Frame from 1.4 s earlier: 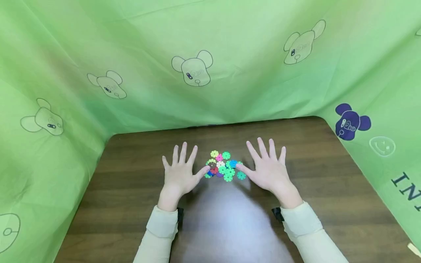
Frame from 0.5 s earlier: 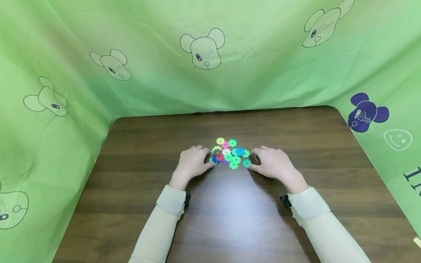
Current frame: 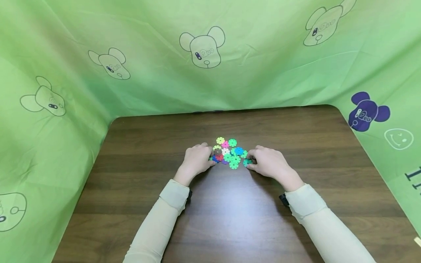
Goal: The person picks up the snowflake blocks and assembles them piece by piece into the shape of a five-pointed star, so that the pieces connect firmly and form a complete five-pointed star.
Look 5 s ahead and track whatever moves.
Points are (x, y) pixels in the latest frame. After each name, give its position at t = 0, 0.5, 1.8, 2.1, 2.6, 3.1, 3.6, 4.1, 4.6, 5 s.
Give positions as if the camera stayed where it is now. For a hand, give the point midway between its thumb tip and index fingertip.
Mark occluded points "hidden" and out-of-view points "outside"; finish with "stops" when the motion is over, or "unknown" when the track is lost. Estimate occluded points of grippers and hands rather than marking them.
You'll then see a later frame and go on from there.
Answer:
mint green snowflake block: (211, 159) (210, 160) (230, 152) (230, 151) (230, 151) (231, 151) (231, 151) (229, 149) (224, 146) (224, 146)
dark green snowflake block: (247, 163) (247, 165) (239, 150) (239, 151) (239, 150) (238, 150) (237, 152) (236, 149) (231, 146) (230, 146)
left hand: (225, 161) (224, 162) (238, 152) (239, 150) (239, 149) (240, 149) (240, 151) (237, 148) (233, 145) (232, 145)
right hand: (259, 163) (259, 165) (251, 154) stops

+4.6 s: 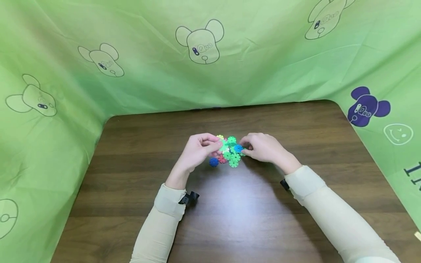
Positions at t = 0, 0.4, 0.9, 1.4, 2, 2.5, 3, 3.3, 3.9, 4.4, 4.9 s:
mint green snowflake block: (224, 145) (224, 145) (225, 145) (224, 144) (225, 144) (228, 145) (228, 145) (229, 146) (230, 147) (230, 148) (211, 145)
dark green snowflake block: (231, 145) (230, 144) (231, 145) (231, 144) (231, 142) (234, 142) (235, 140) (235, 141) (236, 143) (236, 144) (217, 145)
light blue snowflake block: (238, 148) (239, 148) (241, 151) (240, 148) (240, 147) (236, 148) (237, 148) (236, 148) (236, 148) (235, 148) (216, 149)
left hand: (233, 144) (232, 144) (234, 144) (233, 143) (234, 142) (236, 143) (236, 143) (237, 144) (238, 146) (237, 146) (220, 145)

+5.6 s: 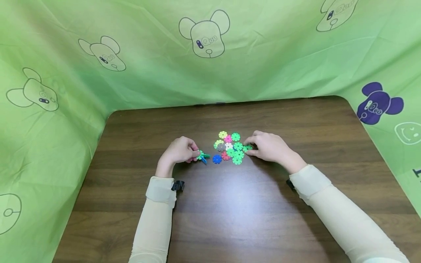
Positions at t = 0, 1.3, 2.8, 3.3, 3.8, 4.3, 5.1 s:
dark blue snowflake block: (217, 159) (218, 158) (229, 147) (230, 144) (231, 146) (232, 149) (229, 147)
green snowflake block: (247, 148) (249, 147) (243, 144) (240, 144) (239, 145) (239, 148) (235, 144)
left hand: (210, 154) (229, 157) (237, 147) (239, 145) (240, 146) (241, 150) (238, 147)

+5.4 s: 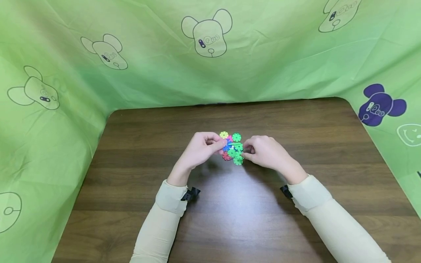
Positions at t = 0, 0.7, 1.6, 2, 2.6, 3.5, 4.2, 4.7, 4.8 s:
dark blue snowflake block: (228, 145) (228, 146) (228, 143) (230, 143) (230, 144) (226, 148) (219, 164) (216, 165) (215, 165)
green snowflake block: (234, 143) (234, 143) (234, 140) (236, 140) (236, 141) (232, 145) (225, 166) stops
green snowflake block: (238, 161) (239, 161) (242, 146) (241, 146) (239, 147) (233, 150) (222, 170) (219, 171) (217, 171)
left hand: (237, 145) (237, 145) (237, 142) (238, 143) (239, 144) (234, 150) (229, 163) (226, 163) (226, 161)
right hand: (254, 153) (254, 157) (252, 149) (252, 152) (251, 150) (247, 151) (251, 146) stops

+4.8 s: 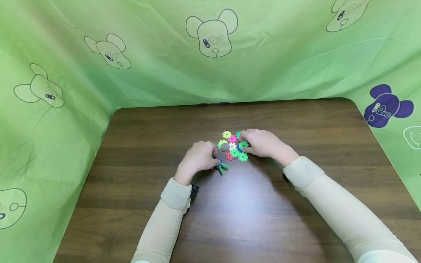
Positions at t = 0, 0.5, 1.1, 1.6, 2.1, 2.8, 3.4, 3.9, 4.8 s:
green snowflake block: (243, 145) (243, 144) (246, 142) (248, 144) (251, 143) (242, 146) (241, 147) (236, 140) (235, 139)
gray-brown snowflake block: (225, 148) (225, 148) (226, 147) (225, 145) (232, 146) (234, 145) (234, 145) (229, 140) (228, 138)
left hand: (229, 161) (230, 150) (237, 147) (237, 148) (243, 149) (244, 146) (245, 147) (239, 141) (238, 140)
right hand: (252, 146) (253, 145) (256, 144) (260, 145) (261, 145) (256, 149) (254, 149) (254, 148) (246, 154)

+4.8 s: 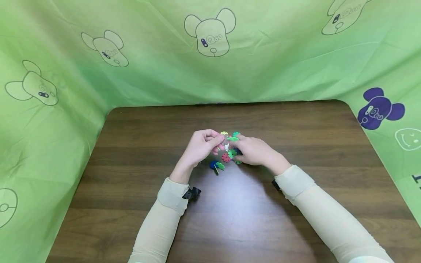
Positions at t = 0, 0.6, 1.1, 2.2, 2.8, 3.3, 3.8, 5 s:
green snowflake block: (232, 139) (233, 139) (234, 137) (237, 142) (217, 134) (210, 139) (205, 143) hidden
gray-brown snowflake block: (226, 138) (226, 138) (228, 140) (232, 144) (210, 134) (204, 140) (199, 144) hidden
green snowflake block: (232, 153) (236, 150) (241, 143) (237, 147) (215, 138) (209, 144) (204, 147) hidden
green snowflake block: (238, 161) (238, 161) (238, 161) (238, 161) (238, 159) (239, 157) (240, 155) (248, 149)
left hand: (235, 140) (236, 140) (238, 140) (242, 144) (221, 136) (214, 140) (209, 143) (232, 144)
right hand: (243, 154) (247, 152) (254, 147) (251, 151) (250, 157) (251, 159) (250, 157) (257, 152)

